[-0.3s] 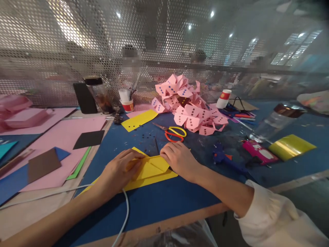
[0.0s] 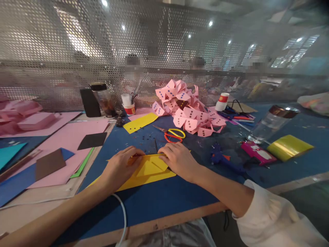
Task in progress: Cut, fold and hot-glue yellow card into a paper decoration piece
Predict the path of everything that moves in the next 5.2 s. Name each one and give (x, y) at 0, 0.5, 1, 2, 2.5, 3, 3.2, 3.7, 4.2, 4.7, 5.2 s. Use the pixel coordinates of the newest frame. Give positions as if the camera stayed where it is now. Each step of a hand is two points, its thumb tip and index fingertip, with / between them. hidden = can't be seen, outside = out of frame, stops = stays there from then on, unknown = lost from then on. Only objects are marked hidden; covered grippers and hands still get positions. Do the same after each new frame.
folded yellow card piece: (148, 165) (148, 165) (147, 163) (149, 163) (145, 167) (142, 169) stops
blue hot glue gun: (221, 158) (221, 158) (221, 158) (237, 161) (174, 159) (166, 162) (166, 162) stops
left hand: (142, 156)/(143, 157) (143, 158)/(144, 159) (139, 157)/(142, 156) (140, 158)/(143, 157) (139, 159)/(144, 159) (133, 161)/(137, 162) stops
right hand: (159, 156)/(160, 155) (161, 153)/(162, 154) (185, 143)/(183, 141) (227, 165)/(229, 155) (168, 172)/(168, 168) (162, 173)/(163, 168) (162, 175)/(166, 168) (161, 175)/(168, 170) stops

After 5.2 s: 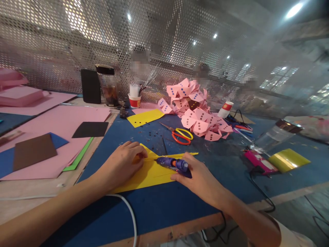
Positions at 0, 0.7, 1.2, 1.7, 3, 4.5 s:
blue hot glue gun: (174, 164) (180, 163) (185, 163) (190, 163) (181, 164) (230, 162)
right hand: (173, 175)/(180, 173) (179, 173)/(186, 173) (184, 172)/(188, 171) (189, 171)/(194, 172) (183, 173)/(189, 173) (221, 158)/(216, 155)

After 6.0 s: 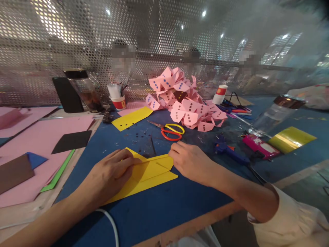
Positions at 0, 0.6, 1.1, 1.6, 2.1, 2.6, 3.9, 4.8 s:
red and yellow handled scissors: (165, 128) (165, 128) (165, 128) (164, 127) (152, 133) (155, 134) (159, 135) (168, 133)
left hand: (131, 163)/(141, 163) (146, 169)/(146, 163) (145, 168)/(146, 163) (145, 169)/(146, 163) (145, 170)/(146, 167) (143, 171)/(148, 166) (150, 193)/(152, 171) (148, 191)/(152, 172)
right hand: (175, 158)/(174, 161) (174, 156)/(174, 159) (173, 131)/(171, 130) (172, 133)/(170, 128) (137, 147)/(146, 151) (143, 146)/(151, 152) (145, 147)/(151, 150) (154, 144)/(161, 158)

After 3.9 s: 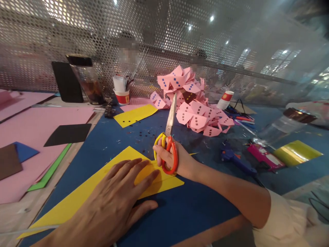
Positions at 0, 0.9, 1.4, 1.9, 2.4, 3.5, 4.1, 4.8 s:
red and yellow handled scissors: (168, 137) (177, 136) (185, 135) (190, 134) (189, 135) (185, 136) (181, 137) (177, 138)
right hand: (153, 148)/(158, 153) (161, 146)/(168, 161) (170, 144)/(176, 156) (176, 141)/(181, 152) (175, 142)/(180, 153) (171, 142)/(176, 158) (167, 144)/(172, 160) (163, 145)/(168, 162)

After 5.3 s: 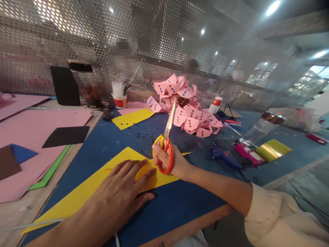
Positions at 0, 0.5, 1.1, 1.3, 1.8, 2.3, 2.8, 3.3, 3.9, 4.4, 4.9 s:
folded yellow card piece: (147, 170) (145, 170) (142, 170) (141, 169) (136, 173) (136, 173) (137, 172) (138, 171) (139, 170) (136, 172) (135, 173)
red and yellow handled scissors: (166, 138) (161, 138) (162, 138) (162, 139) (152, 141) (153, 139) (159, 137) (160, 136) (180, 133) (150, 137) (146, 137)
left hand: (151, 191)/(155, 173) (150, 191)/(153, 173) (144, 189)/(150, 172) (140, 191)/(147, 174) stops
right hand: (152, 145)/(156, 155) (148, 145)/(152, 156) (148, 145)/(153, 154) (149, 145)/(153, 153) (136, 151)/(144, 164) (139, 147)/(145, 161) (145, 145)/(151, 157) (149, 144)/(154, 158) (168, 139)/(174, 154) (136, 147)/(142, 159) (133, 146)/(139, 160)

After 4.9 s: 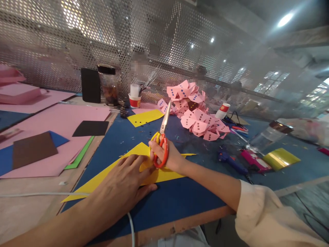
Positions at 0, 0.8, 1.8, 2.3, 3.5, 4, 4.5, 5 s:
folded yellow card piece: (149, 165) (147, 165) (146, 164) (150, 163) (155, 161) (155, 160) (158, 158) (157, 157)
red and yellow handled scissors: (161, 134) (161, 134) (157, 132) (183, 131) (184, 133) (170, 134) stops
left hand: (154, 182)/(157, 168) (149, 182)/(151, 166) (148, 185)/(148, 165) (148, 184)/(148, 166) (147, 175)/(147, 166) (146, 170)/(151, 164) (154, 173)/(164, 174) (150, 172)/(161, 171)
right hand: (150, 141)/(154, 154) (148, 142)/(152, 154) (143, 141)/(149, 154) (171, 137)/(174, 149) (181, 139)/(186, 137) (174, 138)/(174, 132) (177, 148)/(175, 151) (176, 148)/(175, 151)

